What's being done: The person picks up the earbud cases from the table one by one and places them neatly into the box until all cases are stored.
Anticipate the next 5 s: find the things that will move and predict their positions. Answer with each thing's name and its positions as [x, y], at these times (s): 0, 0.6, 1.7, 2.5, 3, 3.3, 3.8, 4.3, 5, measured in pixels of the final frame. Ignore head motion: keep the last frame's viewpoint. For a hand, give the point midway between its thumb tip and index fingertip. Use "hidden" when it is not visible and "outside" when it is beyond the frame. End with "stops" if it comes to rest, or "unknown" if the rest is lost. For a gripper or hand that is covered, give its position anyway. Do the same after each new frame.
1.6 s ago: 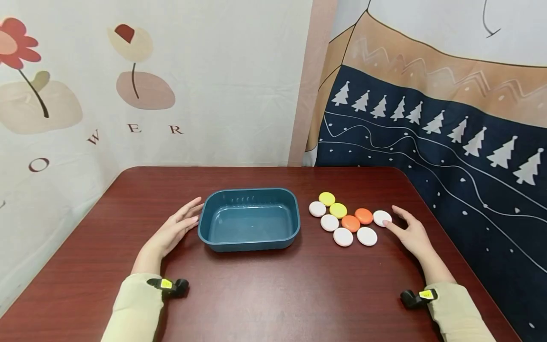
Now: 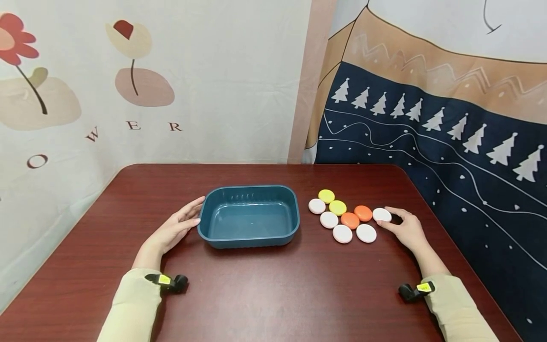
round white earbud case: [382, 216] [383, 215] [374, 209] [357, 208] [340, 205] [330, 205] [314, 204] [300, 209] [287, 217]
right hand: [376, 214] [377, 213] [367, 208] [350, 207] [333, 204] [322, 203] [306, 204] [291, 207] [278, 215]

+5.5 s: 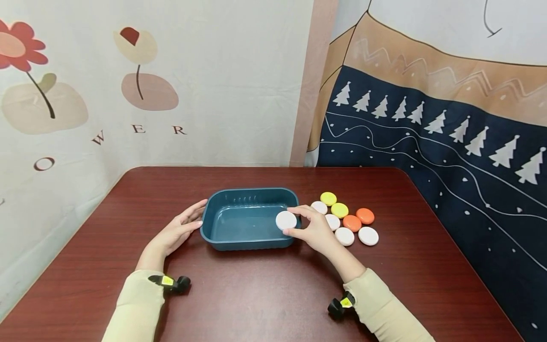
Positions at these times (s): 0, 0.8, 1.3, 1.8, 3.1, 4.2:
round white earbud case: [286, 221] [267, 214] stops
right hand: [278, 221] [280, 218] [290, 209] [302, 201] [328, 196] [333, 204]

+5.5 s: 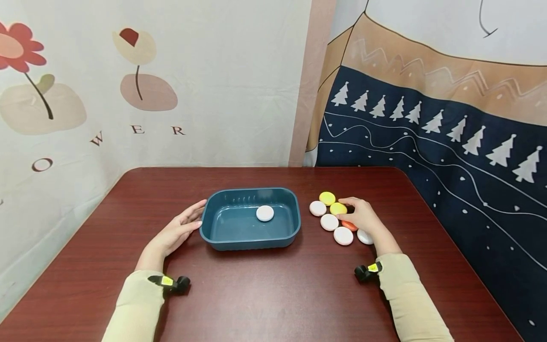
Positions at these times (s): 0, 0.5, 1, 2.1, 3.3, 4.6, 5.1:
round yellow earbud case: [338, 209] [338, 209] [338, 207] [333, 202] [312, 201] [287, 219] [281, 222]
right hand: [330, 208] [330, 208] [331, 206] [325, 199] [305, 200] [278, 218] [272, 222]

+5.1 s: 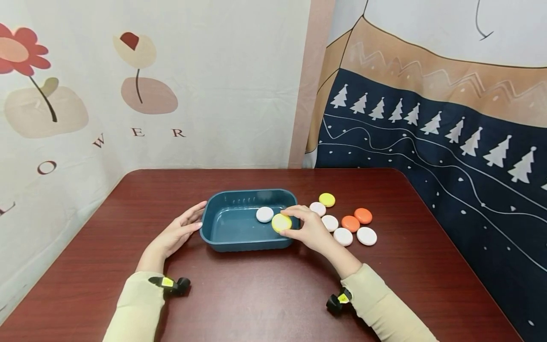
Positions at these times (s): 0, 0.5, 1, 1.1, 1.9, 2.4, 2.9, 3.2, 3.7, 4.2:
round yellow earbud case: [281, 223] [279, 223] [278, 234] stops
right hand: [272, 223] [270, 223] [270, 221] [270, 221] [280, 210] [293, 200] [301, 197] [304, 198] [307, 201] [308, 203]

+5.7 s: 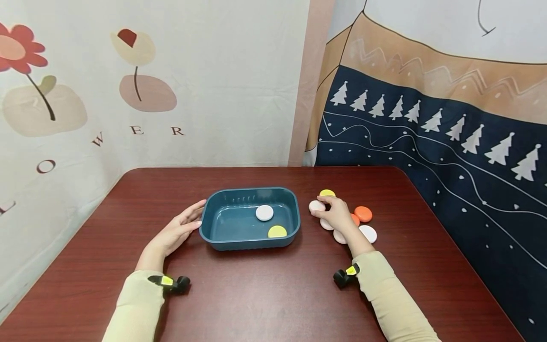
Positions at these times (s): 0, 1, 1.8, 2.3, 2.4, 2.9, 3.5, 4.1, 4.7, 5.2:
round pinkish-white earbud case: [316, 207] [317, 207] [316, 204] [314, 201] [314, 201] [308, 199] [298, 203] [287, 207] [285, 209] [282, 215]
right hand: [308, 204] [308, 206] [307, 203] [305, 199] [305, 199] [299, 197] [288, 202] [278, 206] stops

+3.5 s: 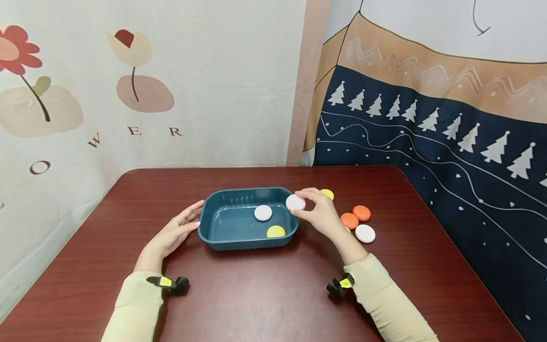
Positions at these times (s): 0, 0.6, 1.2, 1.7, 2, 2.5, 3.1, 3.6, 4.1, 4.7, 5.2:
round pinkish-white earbud case: [296, 202] [285, 206] [284, 209] [280, 215] stops
right hand: [286, 202] [277, 206] [275, 208] [276, 206] [277, 204] [287, 197] [299, 197] [308, 201] [315, 207] [316, 212] [318, 216]

